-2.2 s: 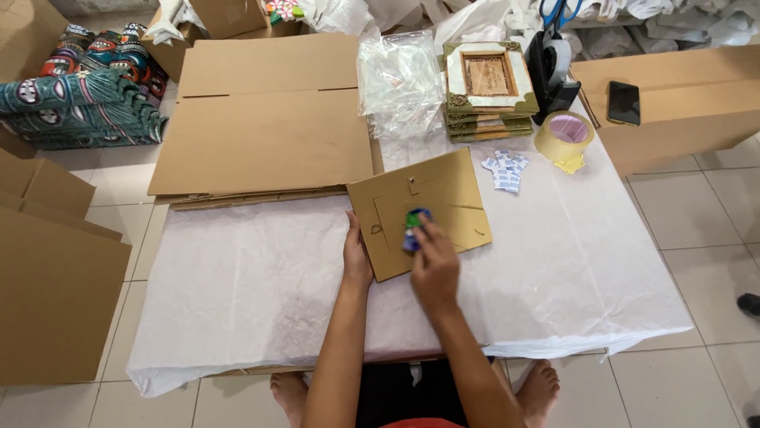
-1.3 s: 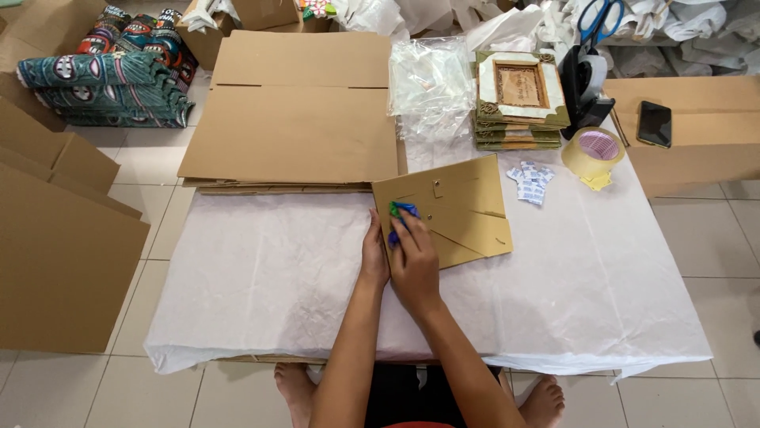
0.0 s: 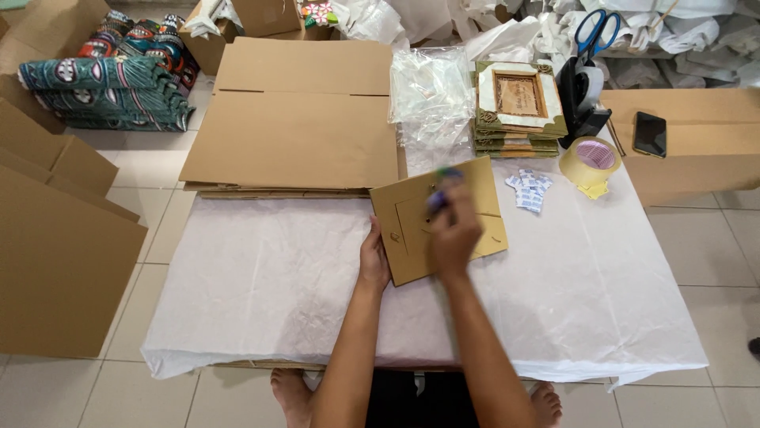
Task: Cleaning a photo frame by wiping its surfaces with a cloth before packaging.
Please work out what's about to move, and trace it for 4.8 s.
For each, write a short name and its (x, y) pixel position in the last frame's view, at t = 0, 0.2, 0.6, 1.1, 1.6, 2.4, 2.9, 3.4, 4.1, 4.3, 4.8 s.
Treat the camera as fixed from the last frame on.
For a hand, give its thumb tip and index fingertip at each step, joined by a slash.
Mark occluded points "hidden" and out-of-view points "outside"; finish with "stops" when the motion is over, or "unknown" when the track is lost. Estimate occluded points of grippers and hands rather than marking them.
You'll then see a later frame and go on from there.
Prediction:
green and white photo frame: (438, 220) (438, 219) (438, 219) (440, 219) (438, 215) (434, 212) (497, 202) (454, 228) (438, 205) (441, 206) (407, 194)
blue and green cloth: (443, 190) (469, 177) (503, 192) (499, 205) (523, 247) (463, 242) hidden hidden (492, 279) (490, 277) (495, 273)
left hand: (377, 210)/(398, 203) (377, 211)/(398, 203) (376, 209)/(400, 202) (376, 210)/(401, 202) (366, 214)/(390, 201) (372, 231)/(399, 213) (485, 270)/(491, 270) (382, 214)/(398, 217) (368, 202)/(385, 225) (375, 195)/(396, 215) (342, 189)/(356, 198)
right hand: (446, 206)/(433, 191) (471, 190)/(460, 171) (509, 202)/(503, 181) (498, 223)/(493, 198) (535, 250)/(527, 236) (473, 252)/(469, 232) (556, 229)/(544, 223) (505, 208)/(497, 243) (500, 233)/(487, 248) (503, 234)/(492, 258) (519, 238)/(497, 248)

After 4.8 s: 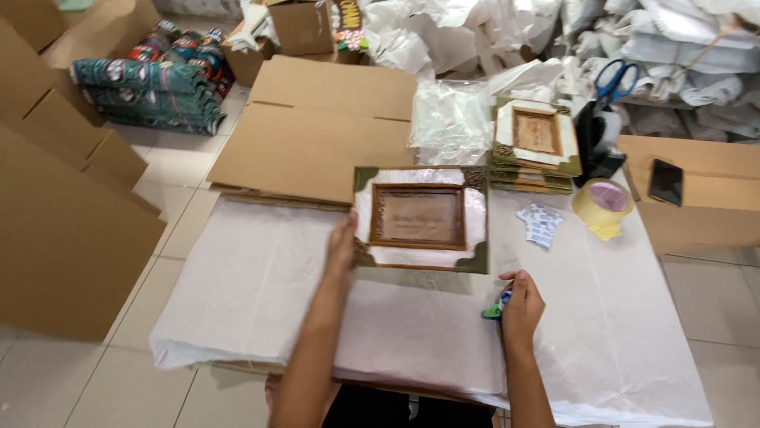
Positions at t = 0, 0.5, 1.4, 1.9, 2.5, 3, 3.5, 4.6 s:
green and white photo frame: (419, 218) (255, 255) (266, 248) (253, 256) stops
green and white photo frame: (537, 133) (537, 133) (537, 133) (537, 133) (537, 133) (453, 148) (471, 141) (451, 242)
blue and green cloth: (498, 306) (502, 302) (499, 302) (495, 304) (461, 224) (475, 204) (494, 192) (403, 330)
left hand: (358, 205)/(369, 215) (187, 245)/(199, 245) (202, 235)/(207, 232) (154, 241)/(170, 231) (352, 305)/(342, 331) (355, 313)/(345, 338) (354, 306)/(343, 331) (398, 246)/(403, 225)
right hand: (524, 273)/(502, 281) (524, 272)/(505, 273) (520, 268)/(501, 276) (517, 271)/(498, 275) (479, 194)/(475, 198) (489, 169)/(493, 181) (500, 166)/(513, 176) (414, 292)/(430, 276)

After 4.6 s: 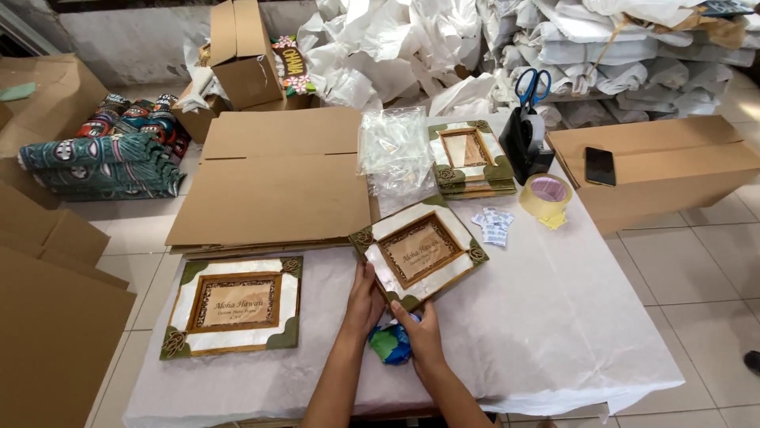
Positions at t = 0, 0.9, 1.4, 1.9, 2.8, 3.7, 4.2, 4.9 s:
green and white photo frame: (419, 251) (405, 244) (405, 235) stops
blue and green cloth: (391, 342) (493, 233) (459, 222) (496, 223) (486, 214) (457, 211) (478, 214) (478, 215)
left hand: (370, 263)/(373, 244) (353, 244)/(355, 238) (352, 244)/(359, 234) stops
right hand: (393, 303)/(407, 286) (491, 221)/(510, 221) (460, 212)/(458, 195) (493, 225)/(500, 216) (466, 226)/(483, 206) (441, 235)/(442, 214) (464, 228)/(479, 209) (463, 226)/(477, 209)

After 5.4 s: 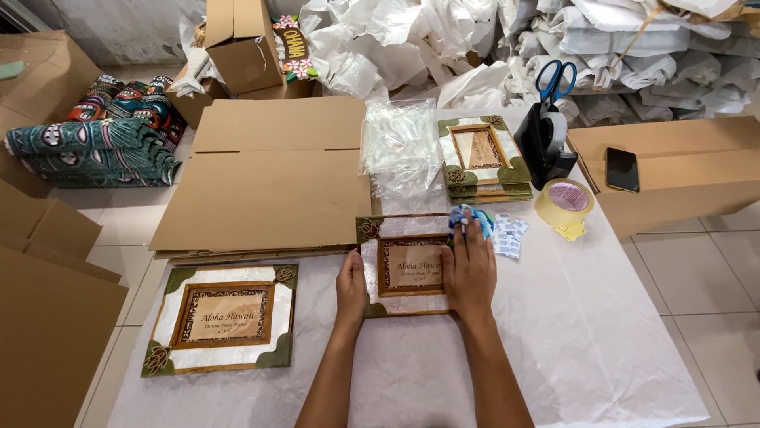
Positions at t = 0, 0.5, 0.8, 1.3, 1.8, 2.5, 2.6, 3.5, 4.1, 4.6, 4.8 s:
blue and green cloth: (470, 221) (487, 223) (470, 226) (494, 229) (472, 223) (468, 225) (469, 224) (471, 226) (463, 227) (488, 232) (461, 228)
right hand: (443, 246)/(453, 222) (458, 244)/(474, 216) (441, 246)/(447, 223) (470, 245)/(488, 221) (450, 246)/(460, 225) (441, 247)/(450, 229) (446, 246)/(457, 228) (455, 245)/(462, 226) (440, 246)/(450, 230) (465, 247)/(481, 232) (433, 247)/(442, 232)

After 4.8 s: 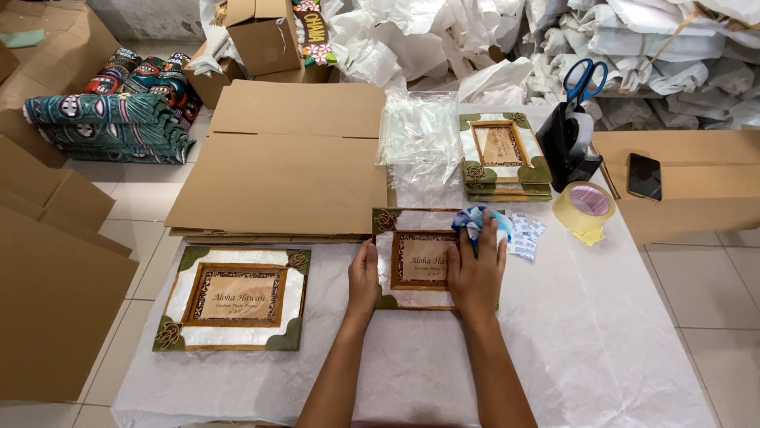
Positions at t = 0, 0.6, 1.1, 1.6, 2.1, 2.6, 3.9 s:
blue and green cloth: (481, 225) (502, 228) (482, 223) (486, 223) (488, 224) (457, 223) (528, 253)
right hand: (451, 242)/(461, 228) (477, 243)/(497, 231) (450, 243)/(462, 232) (457, 242)/(467, 234) (467, 239)/(480, 235) (428, 244)/(434, 232) (527, 255)/(550, 246)

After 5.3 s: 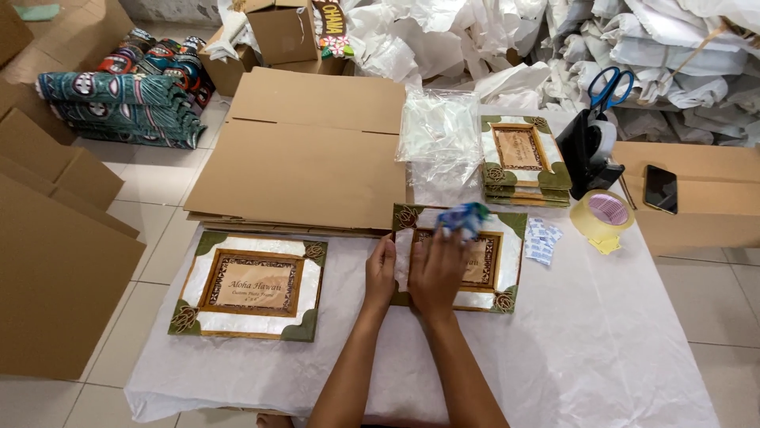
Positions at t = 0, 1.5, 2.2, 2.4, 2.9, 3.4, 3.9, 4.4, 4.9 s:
blue and green cloth: (462, 220) (393, 232) (408, 210) (404, 212) (443, 207) (401, 217) (395, 232) (399, 237) (391, 221)
right hand: (415, 242)/(434, 222) (383, 243)/(384, 243) (395, 237)/(399, 213) (390, 237)/(394, 217) (439, 238)/(434, 211) (391, 242)/(387, 225) (388, 261)/(381, 243) (398, 263)/(391, 245) (397, 232)/(390, 223)

